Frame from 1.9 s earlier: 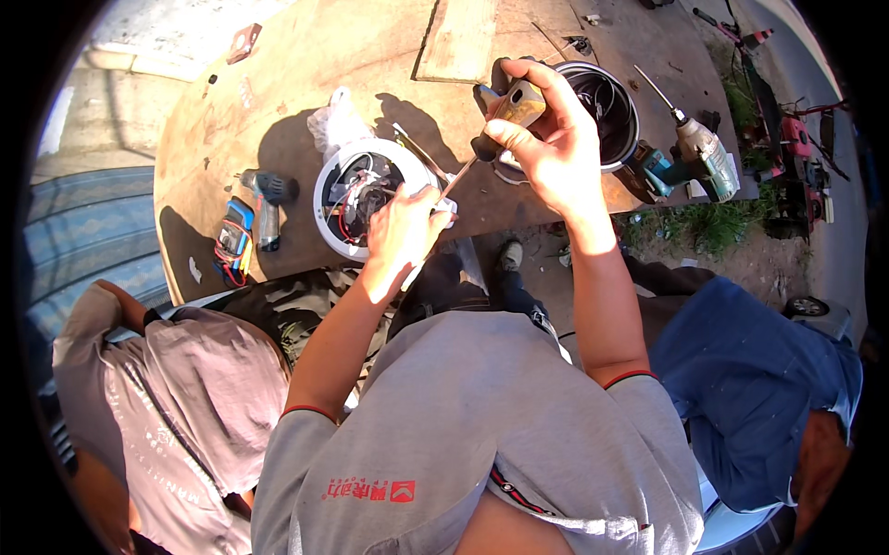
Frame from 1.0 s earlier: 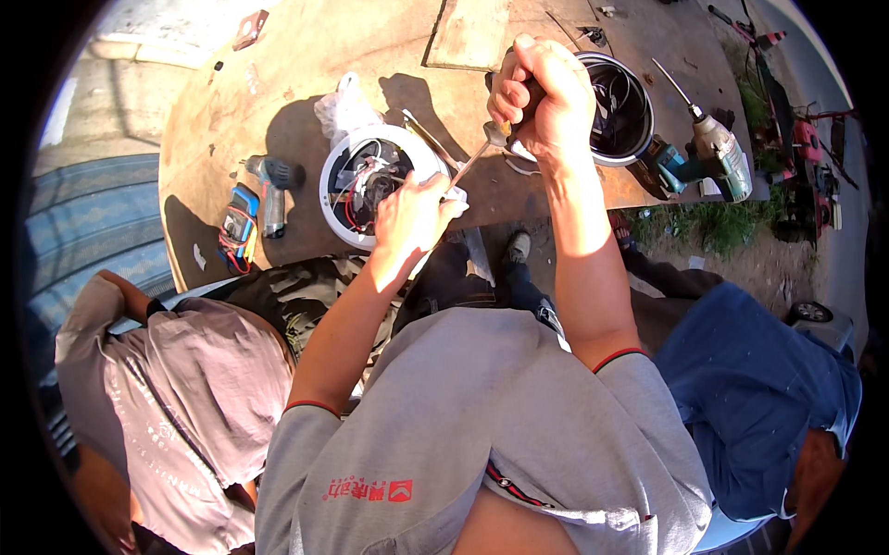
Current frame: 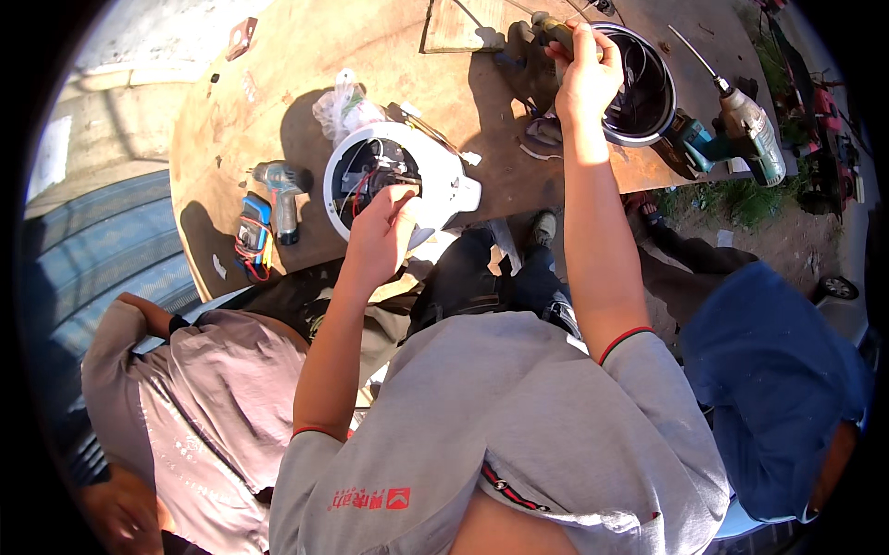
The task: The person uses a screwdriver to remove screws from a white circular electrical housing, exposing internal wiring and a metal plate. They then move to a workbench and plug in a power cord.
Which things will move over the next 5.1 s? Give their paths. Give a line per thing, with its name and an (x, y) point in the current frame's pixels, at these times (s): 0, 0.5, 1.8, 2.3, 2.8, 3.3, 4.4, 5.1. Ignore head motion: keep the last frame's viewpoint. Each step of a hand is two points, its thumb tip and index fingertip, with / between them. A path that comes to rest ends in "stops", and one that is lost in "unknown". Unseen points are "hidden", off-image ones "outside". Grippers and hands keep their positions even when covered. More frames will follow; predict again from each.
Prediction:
yellow and black screwdriver: (539, 24) (466, 56) stops
round brass-colored metal plate: (433, 133) (433, 134) (428, 130) (424, 130) (409, 135) (432, 141) stops
left hand: (418, 211)/(416, 196) (443, 215)/(439, 183) (418, 219)/(426, 185) (425, 216)/(425, 188) (419, 213)/(410, 184) (432, 226)/(427, 198) (427, 225)/(425, 186) (423, 224)/(416, 179)
right hand: (583, 26)/(579, 26) (503, 115)/(503, 101) (451, 206)/(451, 203) (444, 206)/(445, 201) (436, 203)/(434, 199) (442, 224)/(442, 218) (445, 220)/(442, 193) (439, 212)/(442, 204)

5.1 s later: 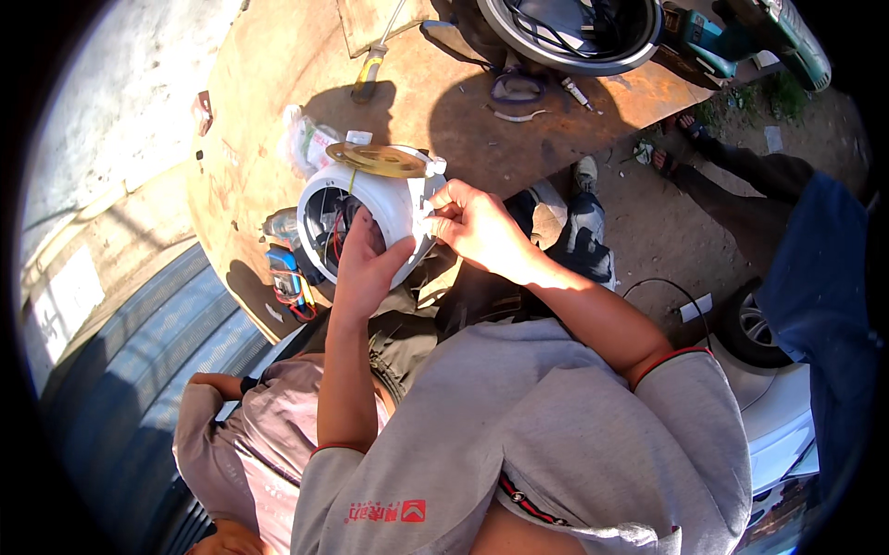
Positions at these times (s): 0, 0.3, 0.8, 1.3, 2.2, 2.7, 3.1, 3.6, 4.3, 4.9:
left hand: (414, 244)/(395, 196) (413, 244)/(391, 194) (416, 240)/(395, 196) (413, 243)/(390, 189) (409, 242)/(397, 189) (422, 231)/(403, 189) (427, 217)/(405, 189) (422, 217)/(403, 188) (425, 214)/(409, 191) (426, 211)/(414, 194)
right hand: (431, 222)/(433, 211) (429, 221)/(433, 213) (425, 220)/(426, 222) (423, 221)/(420, 222) (429, 221)/(420, 213) (426, 217)/(420, 212) (448, 206)/(441, 197) (490, 140)/(497, 139) (428, 193)/(423, 197) (452, 167)/(461, 188)

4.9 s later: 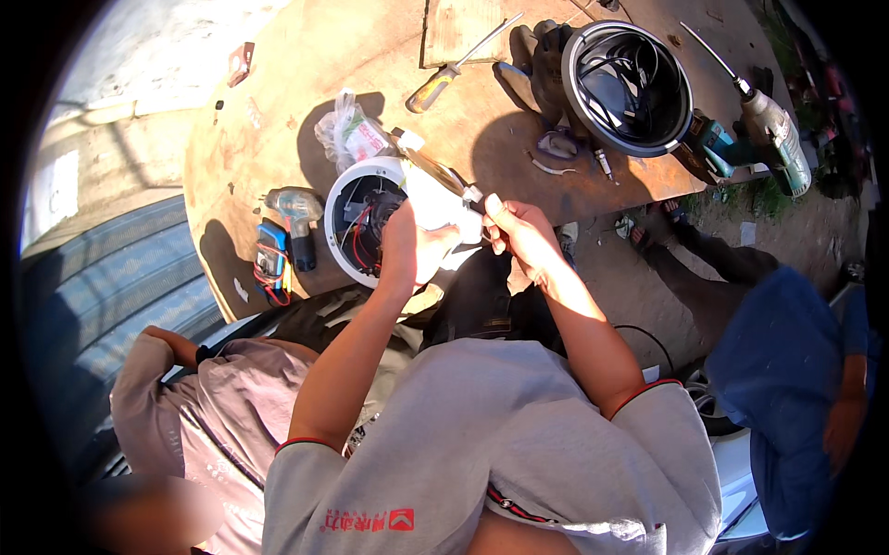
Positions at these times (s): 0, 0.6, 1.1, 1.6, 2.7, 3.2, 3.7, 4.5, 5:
yellow and black screwdriver: (449, 72) (469, 68) (631, 187) (589, 212) (579, 214) stops
right hand: (489, 193)/(487, 214) (436, 93)/(430, 81) (663, 181)/(710, 145) (618, 218)/(652, 195) (611, 220)/(638, 197) (612, 218)/(638, 197) (624, 222)/(633, 200) (621, 215)/(620, 202) (617, 217)/(617, 202)

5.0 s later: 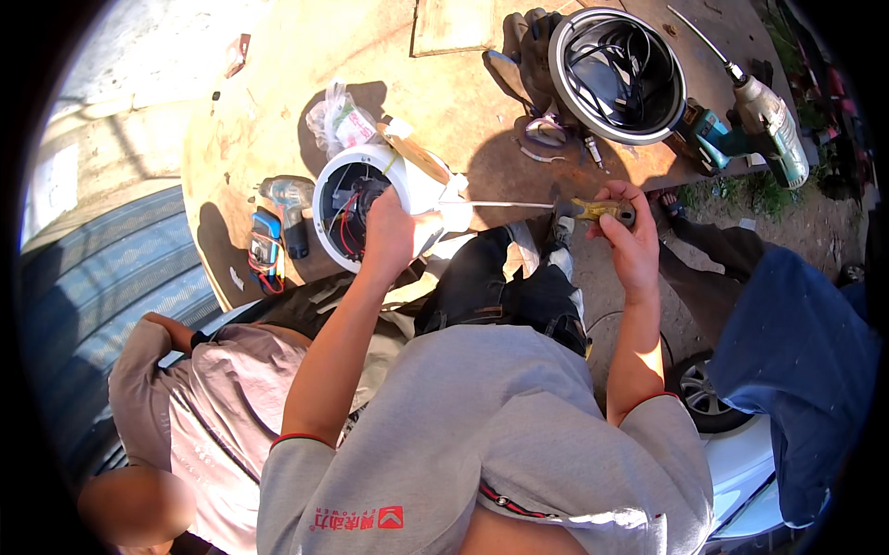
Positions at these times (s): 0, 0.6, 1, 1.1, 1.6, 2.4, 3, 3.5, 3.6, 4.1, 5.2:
white round cooker housing: (383, 208) (382, 207) (383, 206) (384, 206) (381, 206) (376, 209) (410, 213) (381, 211) (377, 210) (382, 205) (382, 191)
yellow and black screwdriver: (565, 207) (565, 205) (567, 204) (586, 203) (521, 207) (491, 226) (522, 221) (485, 228) (494, 217) hidden (467, 232)
round brass-colored metal plate: (415, 154) (416, 153) (418, 152) (417, 151) (418, 154) (420, 152) (445, 140) (430, 158) (417, 155) (426, 157) (353, 120)
left hand: (437, 213)/(429, 190) (435, 216)/(427, 191) (432, 217)/(427, 193) (429, 218)/(426, 195) (412, 231)/(405, 191) (419, 270)/(401, 248) (433, 311)/(416, 289) (425, 267)/(428, 261) (423, 262)/(427, 260) (432, 244)/(408, 229) (383, 217)/(373, 210)
right hand: (603, 205)/(605, 190) (606, 192)/(605, 185) (611, 200)/(616, 186) (629, 201)/(633, 184) (495, 210)/(505, 201) (464, 238)/(473, 219) (495, 234)/(494, 218) (461, 240)/(465, 219) (473, 213)/(478, 197) (511, 113)/(523, 112) (421, 209)/(416, 201)

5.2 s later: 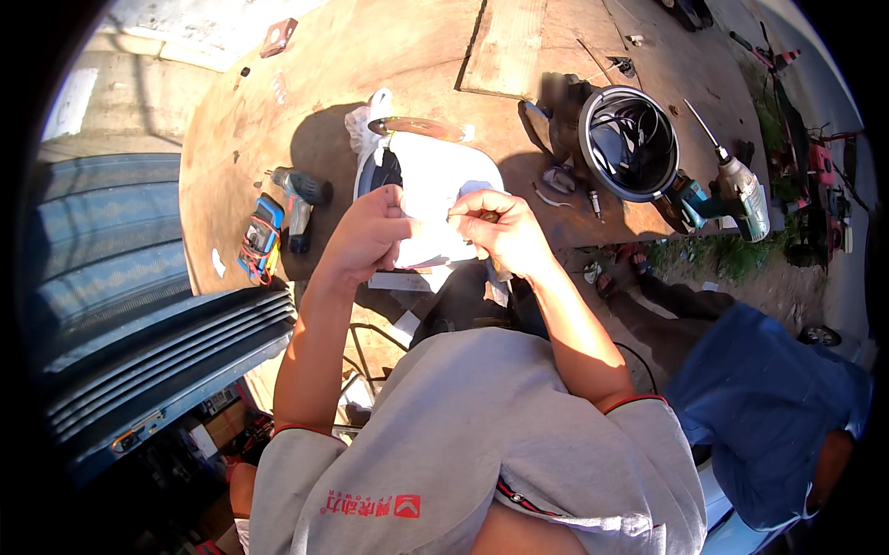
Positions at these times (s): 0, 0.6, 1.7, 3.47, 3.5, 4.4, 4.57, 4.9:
white round cooker housing: (426, 200) (421, 206) (417, 201) (389, 195) stops
yellow and black screwdriver: (495, 250) (513, 259) (545, 191) (451, 211) (451, 212) (455, 220) (512, 220) (503, 206)
round brass-colored metal plate: (417, 129) (409, 130) (385, 134) (348, 142) stops
left hand: (424, 223)/(413, 214) (432, 228)/(426, 219) (401, 233)/(402, 218) (387, 232)/(393, 216) (387, 232)/(391, 218) (385, 240)/(388, 224) (387, 238)/(392, 219) (389, 238)/(394, 219)
right hand: (458, 223)/(454, 215) (457, 217)/(463, 211) (517, 133)/(521, 133) (427, 215)/(422, 207) (427, 216)/(423, 208) (448, 167)/(463, 171) (808, 231)/(642, 187) (770, 217)/(624, 181)

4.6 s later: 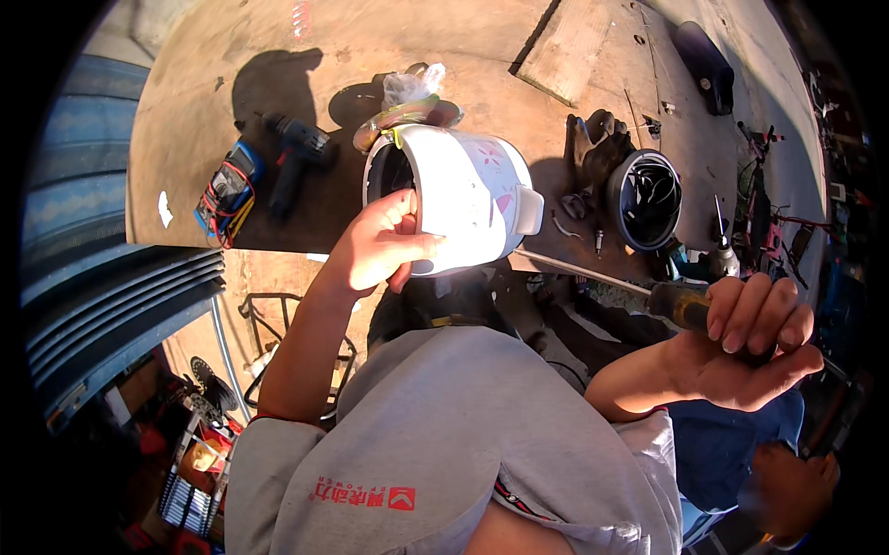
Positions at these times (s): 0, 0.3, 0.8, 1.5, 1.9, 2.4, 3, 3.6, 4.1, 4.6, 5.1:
white round cooker housing: (449, 198) (453, 199) (452, 200) (454, 198) (457, 199) (456, 207) (460, 209) (464, 212) (501, 220) (494, 223) (492, 222)
yellow and black screwdriver: (664, 298) (645, 277) (634, 270) (634, 259) (636, 277) (632, 291) (631, 292) (625, 293) (607, 308) (569, 320) (575, 319)
round brass-colored metal plate: (407, 119) (411, 119) (412, 118) (415, 114) (421, 114) (425, 123) (430, 126) (438, 127) (531, 159) (545, 194) (542, 186)
left hand: (439, 242)/(443, 220) (442, 243)/(445, 221) (439, 243)/(442, 223) (443, 241)/(441, 225) (442, 238)/(447, 215) (448, 247)/(452, 223) (444, 248)/(445, 224) (460, 252)/(462, 226) (526, 270)/(518, 255) (517, 275)/(510, 260) (513, 277)/(507, 258)
right hand: (815, 367)/(775, 332) (797, 348)/(762, 319) (797, 338)/(757, 314) (753, 356)/(761, 289) (680, 345)/(766, 265) (671, 349)/(756, 292) (667, 364)/(745, 289) (667, 322)/(717, 294) (641, 326)/(649, 310) (593, 333)/(592, 322) (600, 331)/(601, 321)

